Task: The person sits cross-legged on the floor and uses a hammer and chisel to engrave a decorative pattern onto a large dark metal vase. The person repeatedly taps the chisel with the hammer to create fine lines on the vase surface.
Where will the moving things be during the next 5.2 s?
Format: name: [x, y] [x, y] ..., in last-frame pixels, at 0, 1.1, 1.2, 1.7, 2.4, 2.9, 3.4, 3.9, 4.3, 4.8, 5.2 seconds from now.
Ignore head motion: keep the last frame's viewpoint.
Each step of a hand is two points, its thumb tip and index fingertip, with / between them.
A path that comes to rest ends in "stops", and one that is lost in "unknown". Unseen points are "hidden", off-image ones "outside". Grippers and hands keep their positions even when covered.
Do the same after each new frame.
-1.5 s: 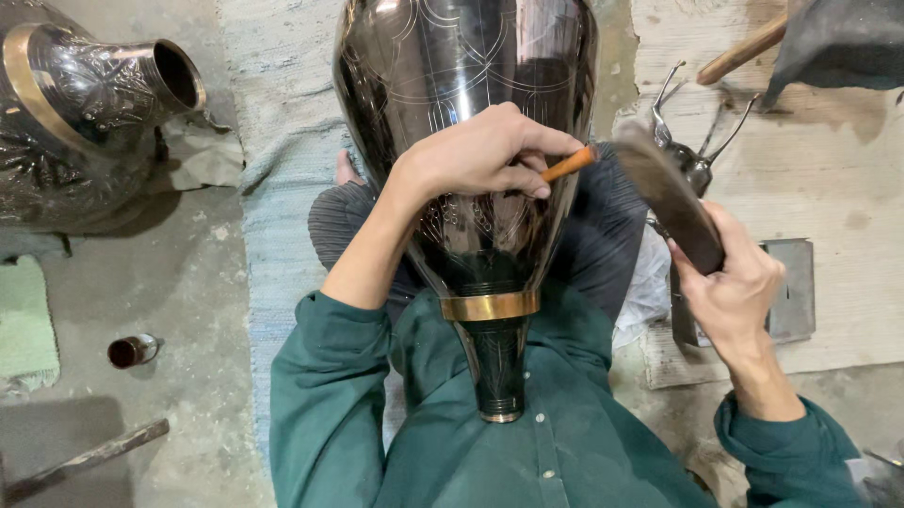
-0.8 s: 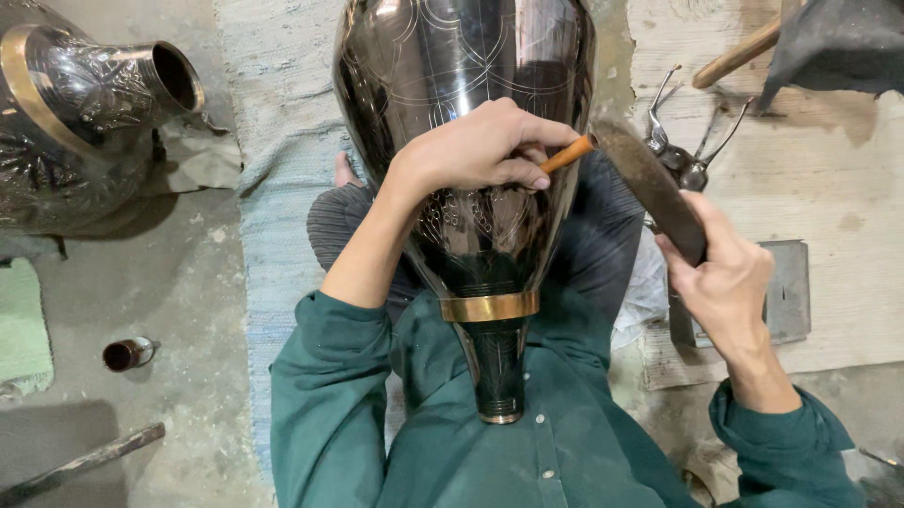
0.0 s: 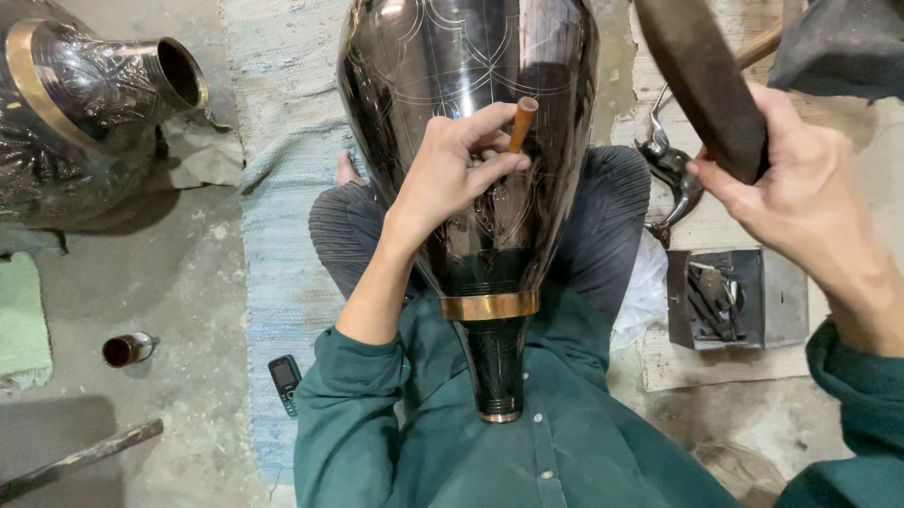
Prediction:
orange-handled chisel: [520, 131] [516, 148] [519, 147] [542, 149] [504, 158] [484, 167] [487, 176] [496, 178] [482, 175] [472, 168] [490, 174]
flat wooden hammer stick: [723, 106] [683, 163] [667, 172] [717, 162] [687, 128] [646, 119] [642, 139] [662, 129] [669, 142] [671, 99] [645, 122]
left hand: [526, 161]/[523, 108] [519, 178]/[524, 125] [524, 179]/[530, 128] [534, 184]/[551, 136] [514, 185]/[508, 140] [504, 186]/[485, 151] [504, 191]/[486, 159] [510, 196]/[497, 166] [501, 188]/[490, 160] [497, 178]/[471, 146] [507, 182]/[485, 165]
right hand: [697, 165]/[721, 96] [712, 187]/[692, 138] [686, 197]/[668, 144] [682, 198]/[707, 145] [680, 169]/[688, 93] [686, 138]/[648, 78] [690, 143]/[647, 99] [682, 149]/[663, 88] [716, 158]/[683, 107] [685, 130]/[670, 69] [708, 130]/[659, 75]

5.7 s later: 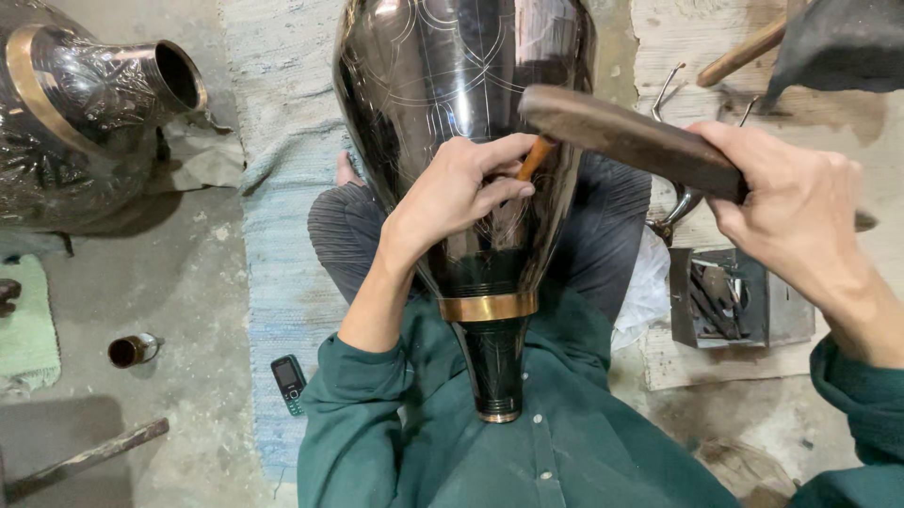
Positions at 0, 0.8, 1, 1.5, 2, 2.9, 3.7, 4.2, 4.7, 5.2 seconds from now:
orange-handled chisel: [533, 161] [526, 174] [525, 171] [505, 169] [423, 161] [506, 123] [510, 130] [470, 139] [446, 160] [456, 156]
flat wooden hammer stick: [685, 159] [685, 172] [746, 126] [695, 197] [674, 195] [644, 193] [682, 119] [620, 83] [581, 82] [590, 72]
left hand: [532, 189]/[539, 137] [532, 196]/[535, 145] [529, 199]/[534, 147] [515, 191]/[505, 148] [452, 173]/[432, 153] [509, 157]/[514, 94] [510, 162]/[512, 105] [489, 157]/[467, 115] [475, 166]/[443, 141] [482, 159]/[459, 149]
right hand: [715, 185]/[697, 131] [721, 195]/[695, 149] [692, 178]/[715, 135] [709, 217]/[710, 175] [843, 415]/[881, 395] [621, 223]/[641, 175] [686, 163]/[673, 94] [666, 86]/[628, 22] [643, 46]/[585, 19] [642, 55]/[586, 5]

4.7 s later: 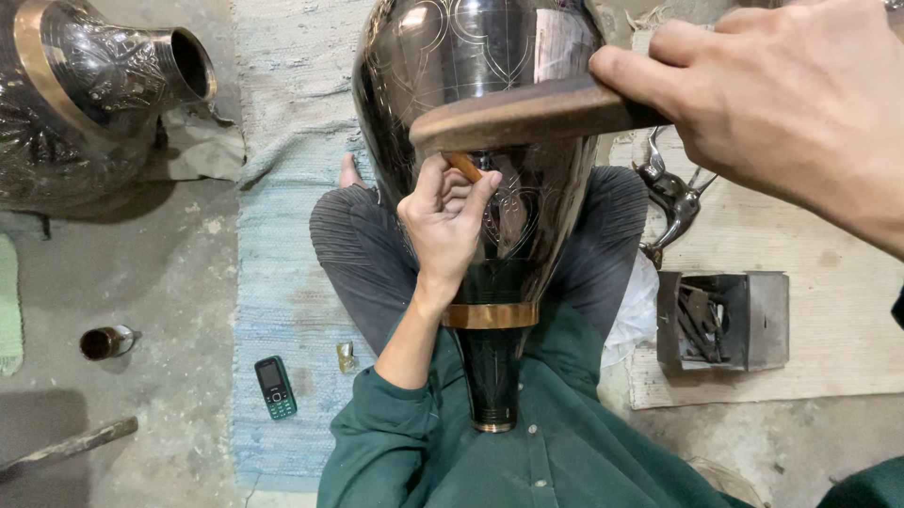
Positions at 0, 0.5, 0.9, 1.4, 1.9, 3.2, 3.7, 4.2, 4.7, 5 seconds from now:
orange-handled chisel: [465, 167] [474, 163] [515, 146] [555, 170] [550, 144] [482, 150] [527, 152] [520, 158] [495, 145] [505, 146]
flat wooden hammer stick: [607, 103] [616, 94] [673, 121] [689, 209] [710, 190] [653, 80] [717, 128] [688, 147] [667, 160] [694, 121]
left hand: [492, 175]/[463, 147] [499, 169]/[478, 157] [521, 173]/[519, 121] [541, 198]/[570, 164] [541, 179]/[562, 132] [503, 171]/[484, 128] [524, 181]/[532, 134] [524, 183]/[525, 141] [507, 170]/[502, 132] [511, 173]/[510, 124]
right hand: [670, 75]/[616, 45] [666, 83]/[620, 33] [711, 137]/[687, 72] [664, 223]/[693, 178] [667, 210]/[699, 174] [693, 107]/[654, 38] [716, 177]/[702, 108] [719, 160]/[705, 98] [697, 190]/[673, 122] [684, 171]/[692, 95]

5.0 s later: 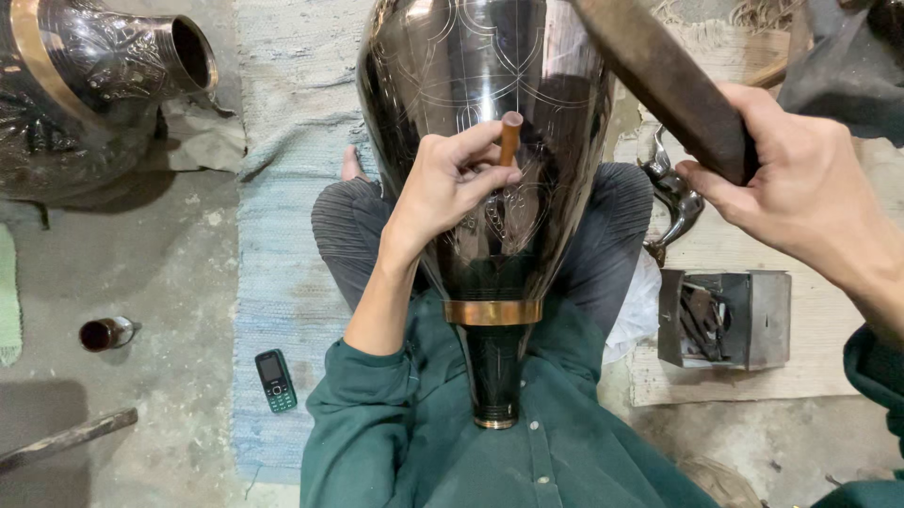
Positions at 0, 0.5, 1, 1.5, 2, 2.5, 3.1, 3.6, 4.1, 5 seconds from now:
orange-handled chisel: [508, 143] [515, 142] [495, 148] [467, 172] [453, 216] [477, 163] [498, 158] [488, 165] [466, 189] [483, 174]
flat wooden hammer stick: [702, 120] [714, 98] [698, 80] [615, 95] [564, 140] [648, 119] [676, 114] [655, 111] [599, 108] [631, 101]
left hand: [514, 170]/[514, 120] [519, 173]/[516, 126] [509, 173]/[496, 136] [493, 180]/[475, 171] [486, 195]/[465, 192] [493, 177]/[471, 139] [510, 184]/[501, 136] [502, 186]/[487, 142] [491, 193]/[468, 172] [504, 187]/[479, 149]
right hand: [690, 171]/[701, 94] [698, 147]/[698, 77] [696, 122]/[677, 60] [671, 91]/[622, 55] [641, 93]/[560, 65] [689, 120]/[658, 81] [695, 133]/[682, 73] [689, 121]/[663, 69] [649, 111]/[609, 57] [682, 116]/[648, 59]

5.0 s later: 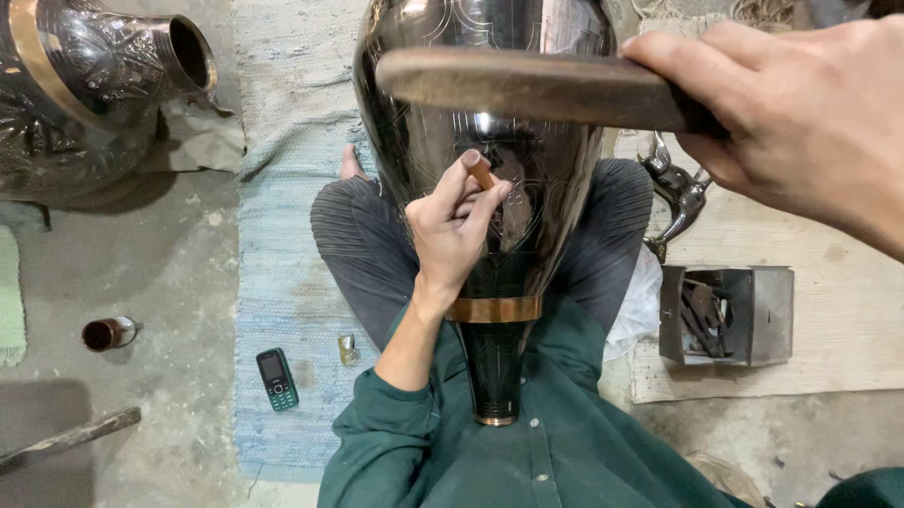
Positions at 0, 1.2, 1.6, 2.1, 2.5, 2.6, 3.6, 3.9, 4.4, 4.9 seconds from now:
orange-handled chisel: [480, 172] [554, 177] [556, 186] [495, 157] [498, 160] [497, 157] [464, 197] [479, 194] [501, 178] [500, 181]
flat wooden hammer stick: [629, 96] [642, 242] [679, 226] [664, 210] [674, 155] [687, 120] [603, 111] [618, 133] [666, 141] [666, 145]
left hand: [502, 185]/[476, 147] [545, 208]/[576, 163] [541, 212]/[575, 173] [510, 183]/[505, 132] [508, 181]/[500, 128] [507, 183]/[498, 132] [491, 195]/[463, 177] [499, 193]/[481, 182] [514, 198]/[502, 160] [514, 201]/[505, 165]
right hand: [681, 110]/[646, 52] [650, 265]/[665, 221] [664, 228]/[705, 196] [678, 237]/[677, 181] [708, 167]/[699, 111] [708, 145]/[691, 86] [662, 131]/[621, 74] [685, 118]/[628, 71] [700, 163]/[671, 104] [687, 174]/[666, 107]

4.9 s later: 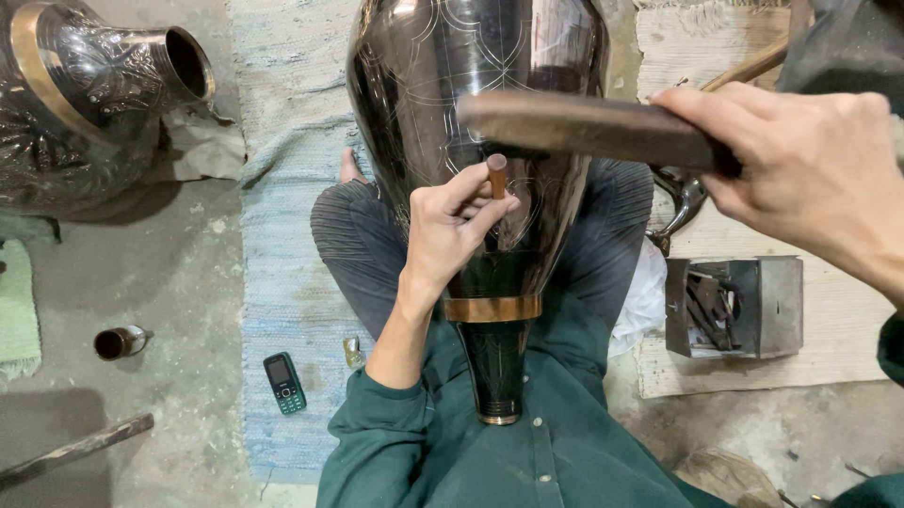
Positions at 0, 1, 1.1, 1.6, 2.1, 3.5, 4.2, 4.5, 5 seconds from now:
orange-handled chisel: [497, 179] [503, 188] [503, 190] [507, 199] [510, 201] [562, 142] [587, 185] [586, 155] [587, 160]
flat wooden hammer stick: [664, 138] [655, 155] [662, 148] [665, 167] [681, 185] [716, 168] [663, 245] [647, 244] [704, 216]
left hand: [512, 199]/[502, 163] [517, 208]/[506, 169] [516, 209]/[509, 172] [520, 211]/[508, 183] [517, 211]/[503, 176] [557, 175]/[568, 116] [562, 206]/[608, 178] [570, 181]/[606, 146] [565, 184]/[600, 153]
right hand: [687, 168]/[662, 100] [695, 168]/[669, 108] [689, 165]/[665, 108] [709, 187]/[670, 128] [719, 196]/[688, 151] [734, 192]/[734, 133] [641, 254]/[676, 217] [627, 266]/[654, 223] [659, 232]/[703, 193]

